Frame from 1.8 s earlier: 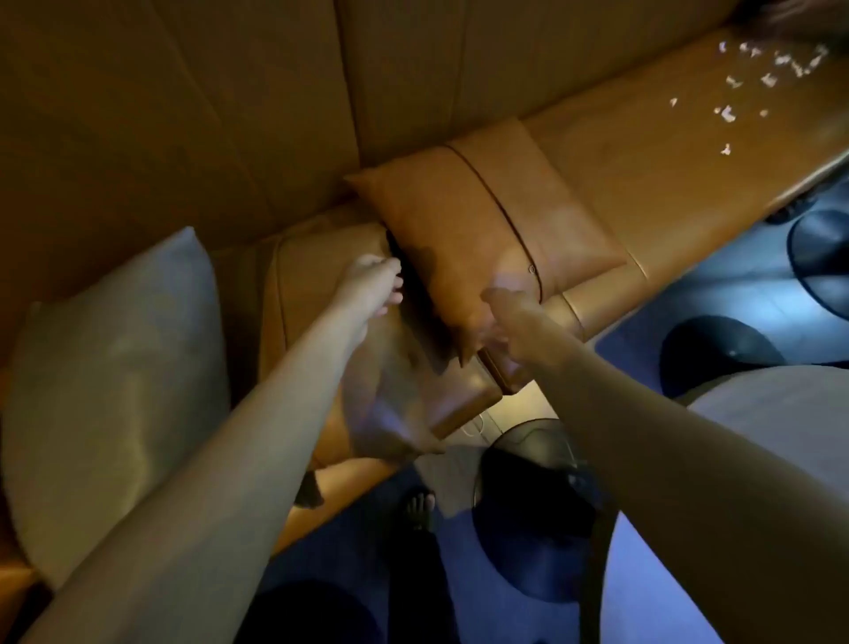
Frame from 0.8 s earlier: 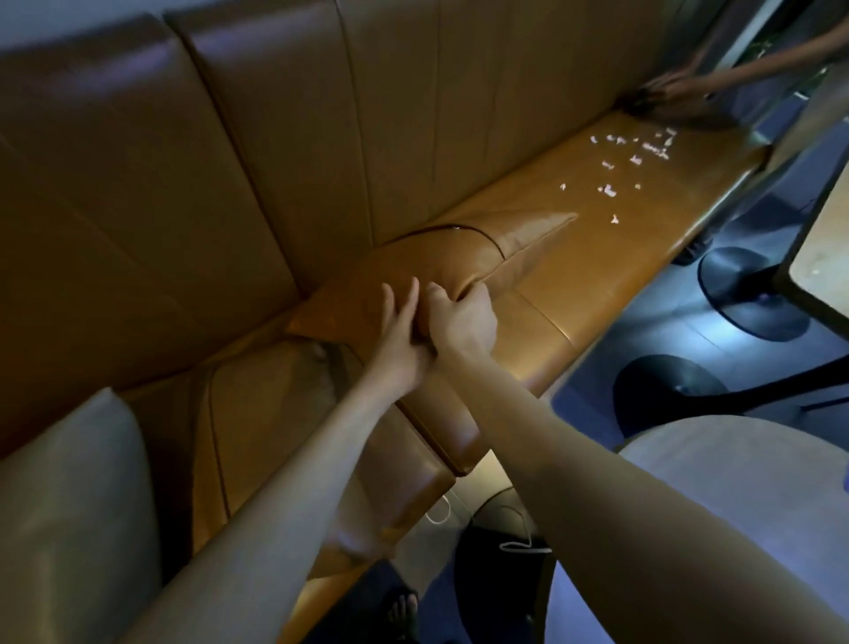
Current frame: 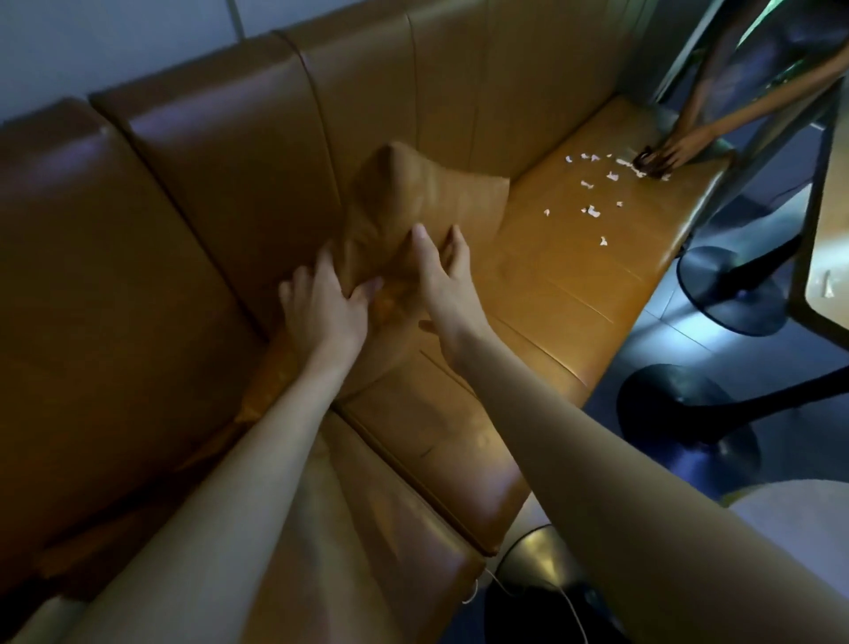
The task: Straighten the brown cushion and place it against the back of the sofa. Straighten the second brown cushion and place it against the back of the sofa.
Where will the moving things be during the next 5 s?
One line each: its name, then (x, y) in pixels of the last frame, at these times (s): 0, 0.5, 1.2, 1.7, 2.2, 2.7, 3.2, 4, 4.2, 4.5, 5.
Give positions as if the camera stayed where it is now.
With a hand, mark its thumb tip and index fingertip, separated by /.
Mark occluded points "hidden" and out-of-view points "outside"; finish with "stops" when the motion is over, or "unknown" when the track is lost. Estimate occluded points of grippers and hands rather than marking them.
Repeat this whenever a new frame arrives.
brown leather cushion: (391, 266) (384, 318) (367, 276) (348, 286) (343, 303) stops
brown leather cushion: (312, 558) (312, 558) (312, 558) (312, 558) (312, 558) (302, 588) (261, 585) (187, 551) (172, 542) (134, 547) (116, 542)
left hand: (372, 270)/(322, 237) (405, 321)/(373, 249) (343, 290)/(317, 237) (319, 285)/(286, 244) (274, 363)/(275, 367) (306, 478)/(253, 444) (168, 446)/(175, 434) outside outside outside outside
right hand: (413, 226)/(448, 231) (422, 261)/(472, 288) (384, 243)/(448, 260) (341, 277)/(386, 267) (339, 424)/(341, 430) (295, 509)/(330, 529) (207, 514)/(260, 482) (182, 441)/(251, 447) (191, 432)/(231, 454) (137, 441)/(186, 468) (169, 378)/(288, 341)

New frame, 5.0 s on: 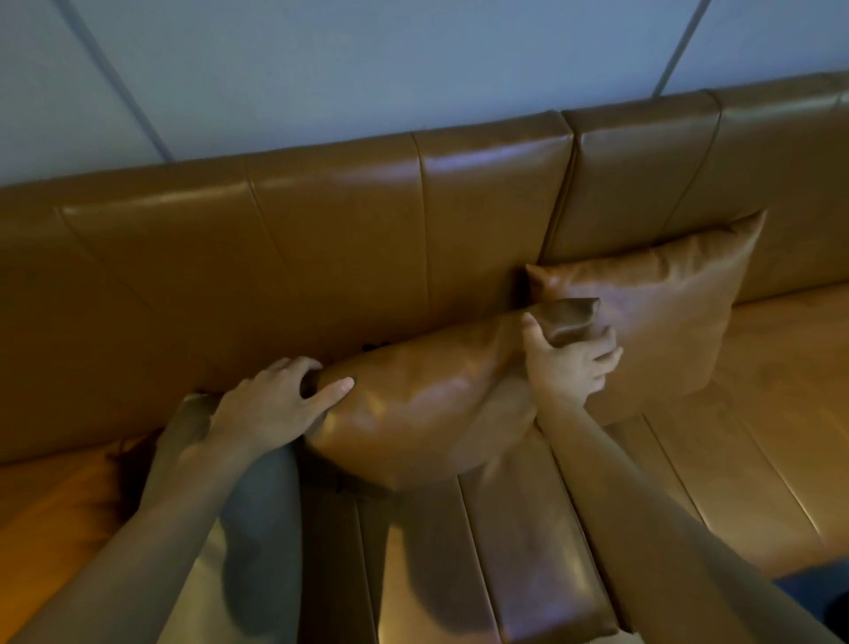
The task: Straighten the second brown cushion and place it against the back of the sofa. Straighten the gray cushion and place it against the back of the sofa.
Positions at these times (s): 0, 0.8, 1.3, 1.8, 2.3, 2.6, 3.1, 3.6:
brown leather cushion: (431, 398) (417, 394) (411, 392) (412, 385) (439, 360) (447, 382) stops
gray cushion: (223, 531) (223, 531) (223, 531) (223, 531) (223, 531) (223, 531) (218, 553) (112, 529)
left hand: (351, 380)/(324, 361) (324, 346)/(319, 317) (321, 336)/(298, 315) (315, 339)/(275, 325) (333, 321)/(297, 305) (299, 375)/(294, 371) (349, 448)/(321, 402) (86, 380)/(47, 406)
right hand: (526, 314)/(602, 330) (500, 315)/(507, 304) (448, 311)/(513, 312) (463, 327)/(487, 318) (500, 334)/(532, 340) (375, 376)/(381, 402) (348, 384)/(357, 405) (204, 546)/(267, 410)

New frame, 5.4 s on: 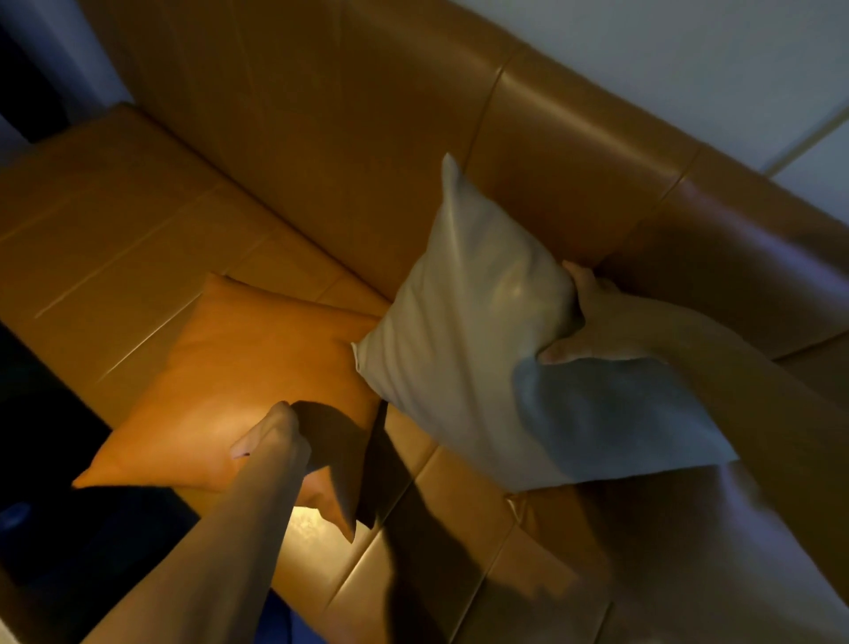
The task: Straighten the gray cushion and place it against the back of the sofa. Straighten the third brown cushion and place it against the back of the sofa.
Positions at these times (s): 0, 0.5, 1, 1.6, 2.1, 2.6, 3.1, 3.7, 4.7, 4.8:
gray cushion: (511, 359) (495, 354) (515, 359) (498, 372) (490, 374) (485, 355) stops
orange-brown leather cushion: (245, 392) (230, 357) (203, 296) (205, 227) (189, 227) (197, 252) (212, 210) (212, 192) (269, 200) (268, 202)
right hand: (540, 358)/(567, 254) (529, 352)/(559, 263) (558, 338)/(562, 284) (530, 333)/(521, 304) (446, 227)/(489, 156) (302, 249)/(312, 159) (275, 218)/(310, 186) (311, 204)/(323, 210) (348, 217)/(371, 175) (348, 215)/(370, 175)

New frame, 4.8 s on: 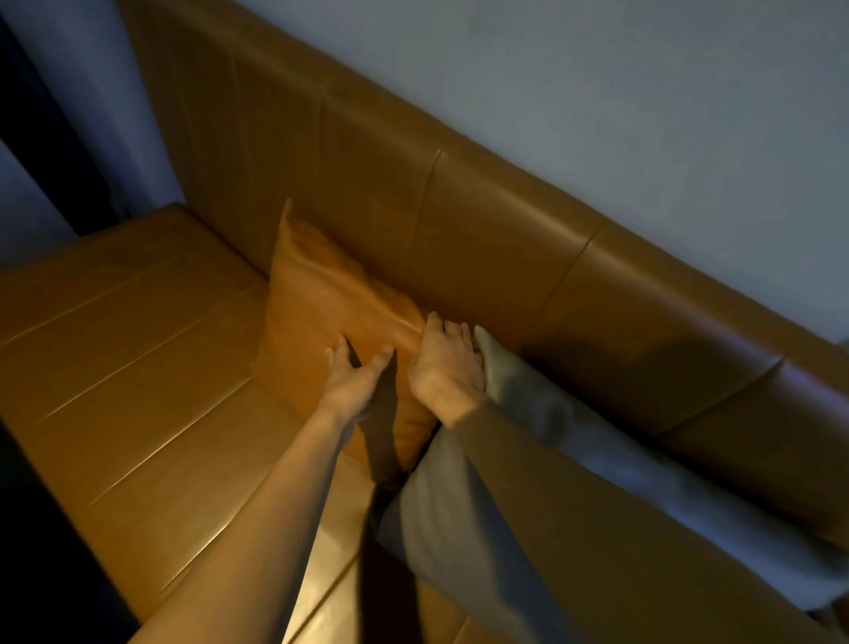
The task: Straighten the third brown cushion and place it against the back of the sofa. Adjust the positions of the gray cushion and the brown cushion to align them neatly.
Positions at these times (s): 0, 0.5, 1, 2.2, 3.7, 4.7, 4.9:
gray cushion: (548, 494) (548, 494) (548, 494) (523, 500) (461, 442) stops
orange-brown leather cushion: (345, 341) (337, 341) (337, 349) (350, 369) stops
left hand: (388, 340)/(336, 335) (367, 307)/(309, 327) (393, 325)/(333, 329) (559, 384)/(474, 343) outside outside outside
right hand: (416, 351)/(437, 310) (393, 327)/(399, 328) (412, 334)/(407, 340) (717, 546)/(765, 503) outside outside outside

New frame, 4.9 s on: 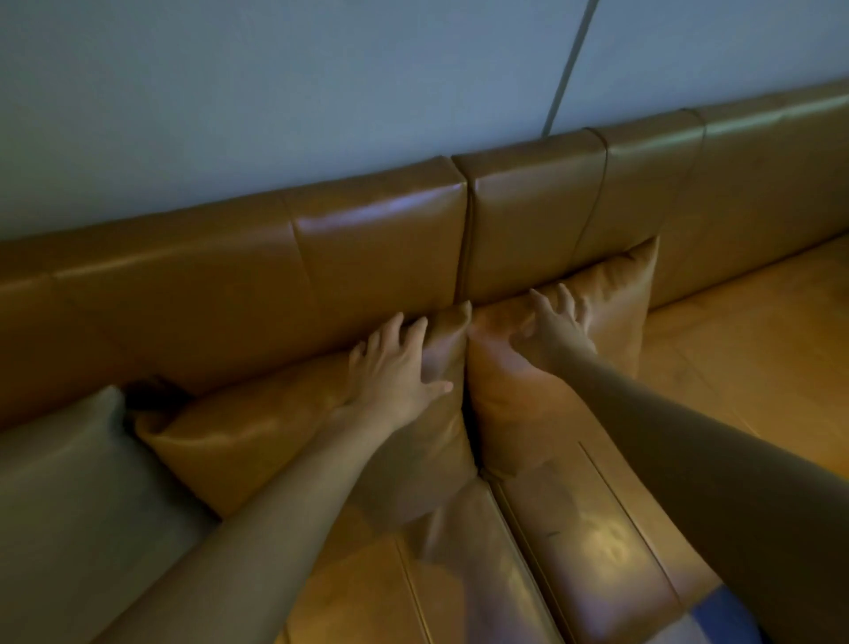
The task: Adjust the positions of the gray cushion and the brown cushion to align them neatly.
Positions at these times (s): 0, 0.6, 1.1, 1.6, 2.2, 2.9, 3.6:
brown leather cushion: (557, 359) (550, 364) (545, 361) (550, 352) (530, 355) stops
brown leather cushion: (332, 445) (346, 431) (350, 428) (344, 431) (308, 471) (261, 498) (261, 498)
gray cushion: (73, 518) (73, 518) (73, 518) (73, 518) (59, 537) (137, 507) (154, 504)
left hand: (455, 371)/(424, 306) (485, 333)/(465, 288) (486, 330)/(461, 304) (471, 323)/(433, 304) (109, 426)/(77, 390) outside outside
right hand: (514, 333)/(532, 289) (537, 341)/(538, 307) (536, 339)/(537, 302) (506, 332)/(520, 280) (243, 412)/(244, 388) (30, 461)/(80, 423) (46, 483)/(80, 402)

